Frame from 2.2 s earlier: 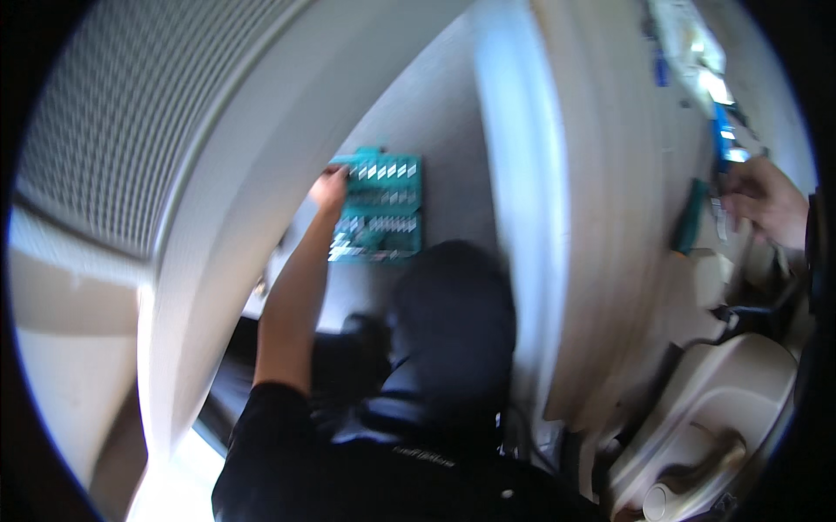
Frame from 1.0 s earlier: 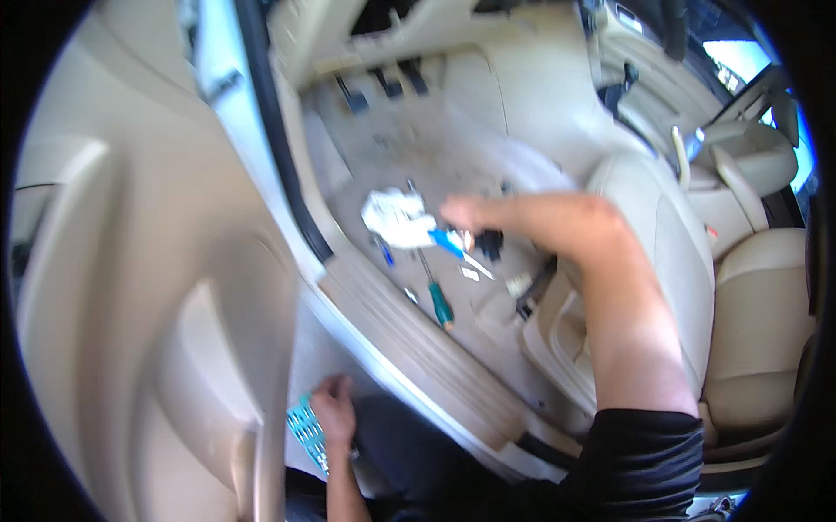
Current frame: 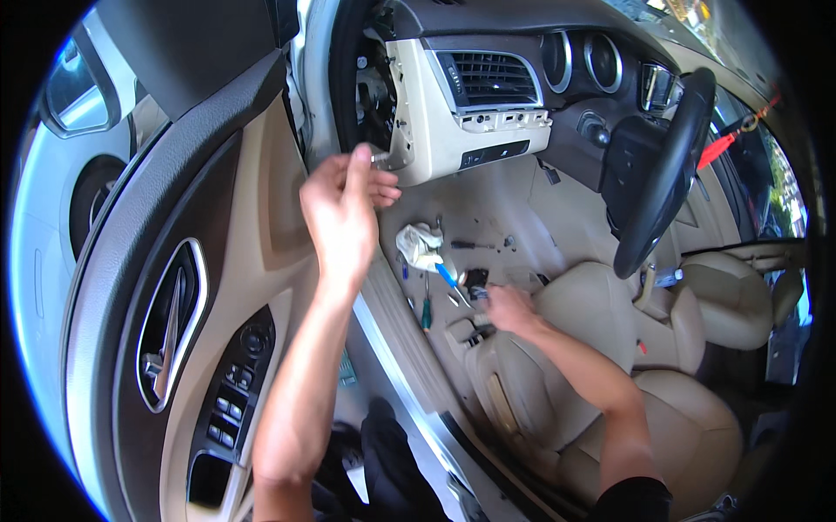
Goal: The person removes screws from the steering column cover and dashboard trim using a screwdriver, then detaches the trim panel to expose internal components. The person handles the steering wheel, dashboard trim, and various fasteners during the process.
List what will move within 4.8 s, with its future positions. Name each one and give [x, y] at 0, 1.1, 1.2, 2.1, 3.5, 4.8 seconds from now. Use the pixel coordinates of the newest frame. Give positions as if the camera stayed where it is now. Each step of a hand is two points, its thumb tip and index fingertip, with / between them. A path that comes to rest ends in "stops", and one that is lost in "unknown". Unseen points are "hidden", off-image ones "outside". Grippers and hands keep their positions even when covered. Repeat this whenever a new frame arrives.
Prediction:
small silver socket bit: [379, 158] [380, 126] [386, 132] [388, 134] [391, 141] hidden
ratchet wrench with green handle: [482, 295] [527, 304] stops
left hand: [364, 145]/[372, 164] [370, 112]/[381, 144] [375, 116]/[384, 147] [373, 118]/[386, 149] [387, 124]/[376, 170] [399, 123]/[404, 156]
right hand: [485, 299]/[492, 297] [518, 304]/[526, 303] [518, 305]/[526, 305] [517, 304]/[525, 309] stops

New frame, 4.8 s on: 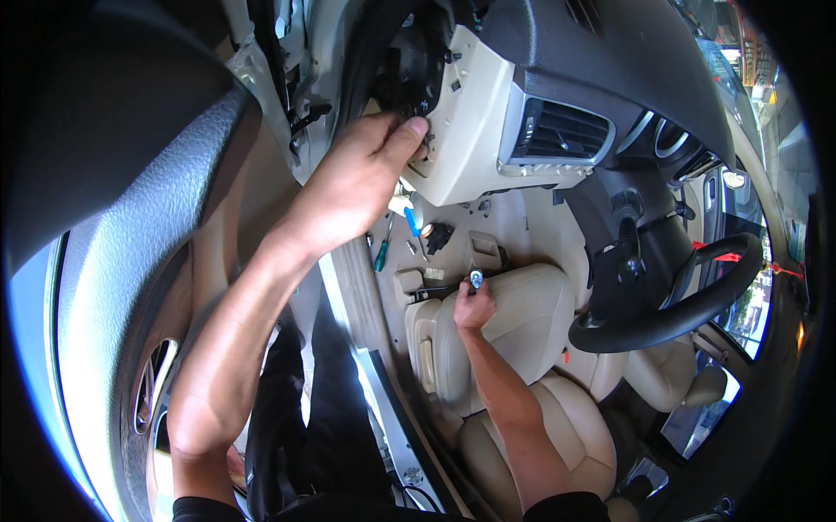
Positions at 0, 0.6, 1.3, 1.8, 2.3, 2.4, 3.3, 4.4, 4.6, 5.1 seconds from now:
small silver socket bit: hidden hidden hidden hidden [364, 147] [368, 146] [408, 141] [403, 138] [401, 138] [402, 120]
ratchet wrench with green handle: [474, 284] [474, 285] [474, 283] [473, 284] [474, 283] [473, 283] [473, 284] [474, 283] [474, 283] [452, 298]
left hand: [426, 120]/[417, 159] [427, 127]/[423, 158] [426, 126]/[420, 161] [386, 140]/[394, 151] [379, 130]/[386, 132] [380, 128]/[388, 136] [392, 116]/[399, 145] [398, 145]/[401, 147] [394, 139]/[395, 134] [393, 106]/[400, 150]
right hand: [466, 279]/[475, 285] [466, 279]/[475, 285] [466, 279]/[475, 286] [465, 279]/[474, 286] [465, 278]/[474, 285] [465, 278]/[475, 285] [465, 279]/[474, 284] [465, 279]/[474, 286] [465, 279]/[474, 285] [435, 293]/[434, 305]

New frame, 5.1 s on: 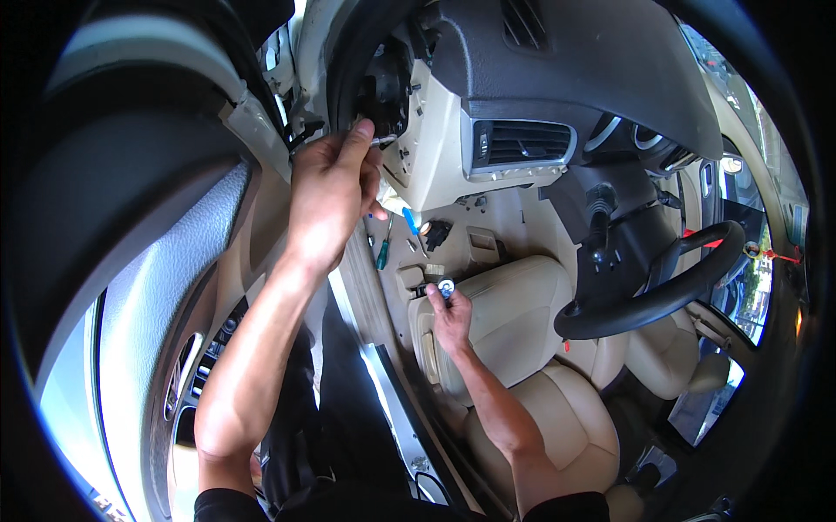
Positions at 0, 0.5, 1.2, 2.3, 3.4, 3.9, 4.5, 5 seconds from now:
small silver socket bit: [383, 140] [391, 283] [383, 304] [381, 164] [383, 156] stops
ratchet wrench with green handle: [447, 292] [413, 308] [405, 318] [373, 211] [369, 228] [368, 218] [371, 226] [370, 213]
left hand: [373, 129]/[383, 165] [388, 247]/[397, 261] [388, 282]/[389, 300] [350, 168]/[369, 153] [344, 156]/[382, 162] [343, 158]/[384, 163] [347, 160]/[382, 160] [348, 159]/[386, 150]
right hand: [431, 288]/[431, 299] [402, 319]/[422, 312] [391, 330]/[410, 319] [370, 222]/[359, 212] [390, 227]/[348, 238] [387, 192]/[360, 230] [416, 178]/[355, 213] [407, 175]/[353, 215]

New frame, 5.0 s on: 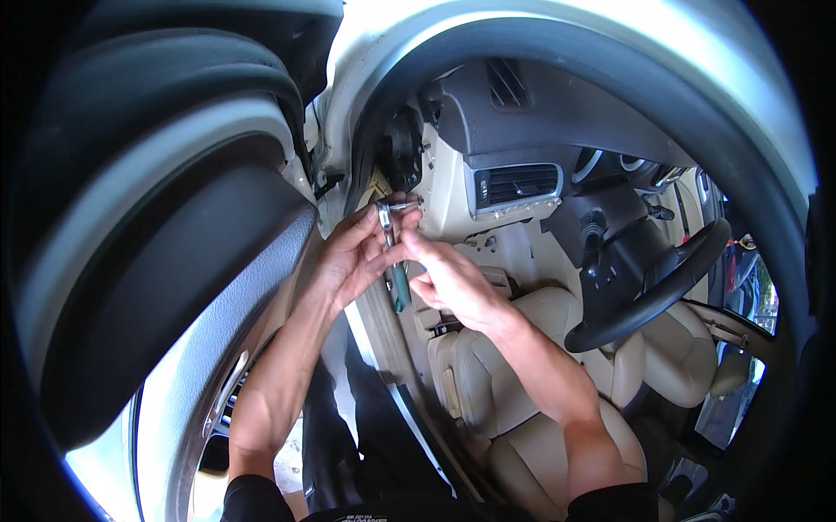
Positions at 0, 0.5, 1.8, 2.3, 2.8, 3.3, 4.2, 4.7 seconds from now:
ratchet wrench with green handle: [393, 253] [389, 264] [394, 252] [400, 262] [413, 237] [415, 244] [414, 248] [431, 241]
right hand: [424, 218]/[378, 255] [433, 215]/[393, 247] [417, 219]/[381, 256] [434, 225]/[393, 258] [438, 217]/[387, 257] [454, 220]/[397, 248] [428, 237]/[395, 260] [475, 208]/[408, 247]

